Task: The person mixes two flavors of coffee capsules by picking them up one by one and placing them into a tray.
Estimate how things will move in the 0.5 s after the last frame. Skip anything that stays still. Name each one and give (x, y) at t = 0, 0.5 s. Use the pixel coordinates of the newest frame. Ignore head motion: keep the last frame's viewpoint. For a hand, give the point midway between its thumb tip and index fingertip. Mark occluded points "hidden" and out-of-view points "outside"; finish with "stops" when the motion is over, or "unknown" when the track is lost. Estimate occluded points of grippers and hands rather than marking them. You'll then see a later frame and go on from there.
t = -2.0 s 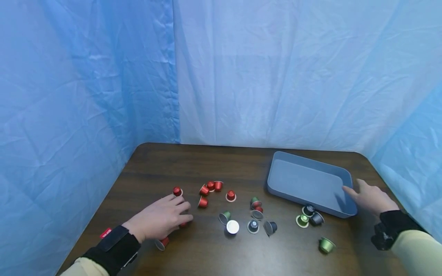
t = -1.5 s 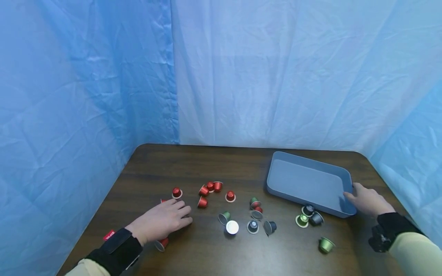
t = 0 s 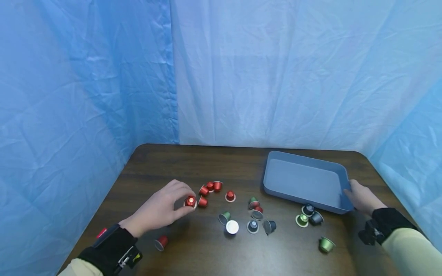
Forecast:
blue-gray tray: (307, 182) (295, 180)
red coffee capsule: (191, 202) (198, 190)
left hand: (193, 205) (200, 192)
right hand: (345, 187) (332, 183)

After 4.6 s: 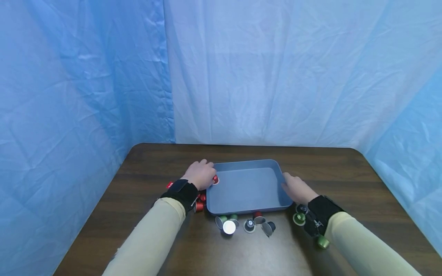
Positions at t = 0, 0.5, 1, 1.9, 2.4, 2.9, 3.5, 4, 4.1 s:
red coffee capsule: hidden hidden hidden hidden (174, 195) (175, 196) (174, 195) (179, 184) (181, 182)
left hand: (212, 180) (211, 178) (210, 178) (182, 190) (175, 194) (175, 197) (175, 197) (179, 188) (180, 186)

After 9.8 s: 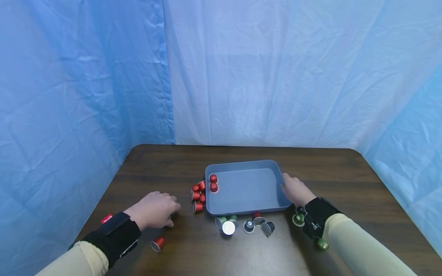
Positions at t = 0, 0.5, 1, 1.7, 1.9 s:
dark blue coffee capsule: (170, 214) (174, 210) (178, 205) (190, 189) (195, 187)
left hand: (174, 220) (171, 221) (180, 207) (193, 194) (197, 192)

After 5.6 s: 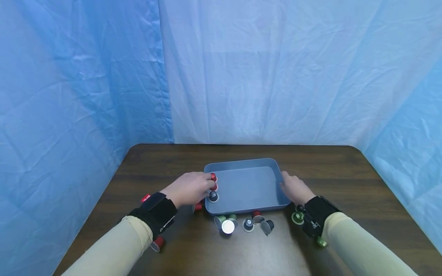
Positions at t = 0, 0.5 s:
left hand: (209, 193) (195, 191)

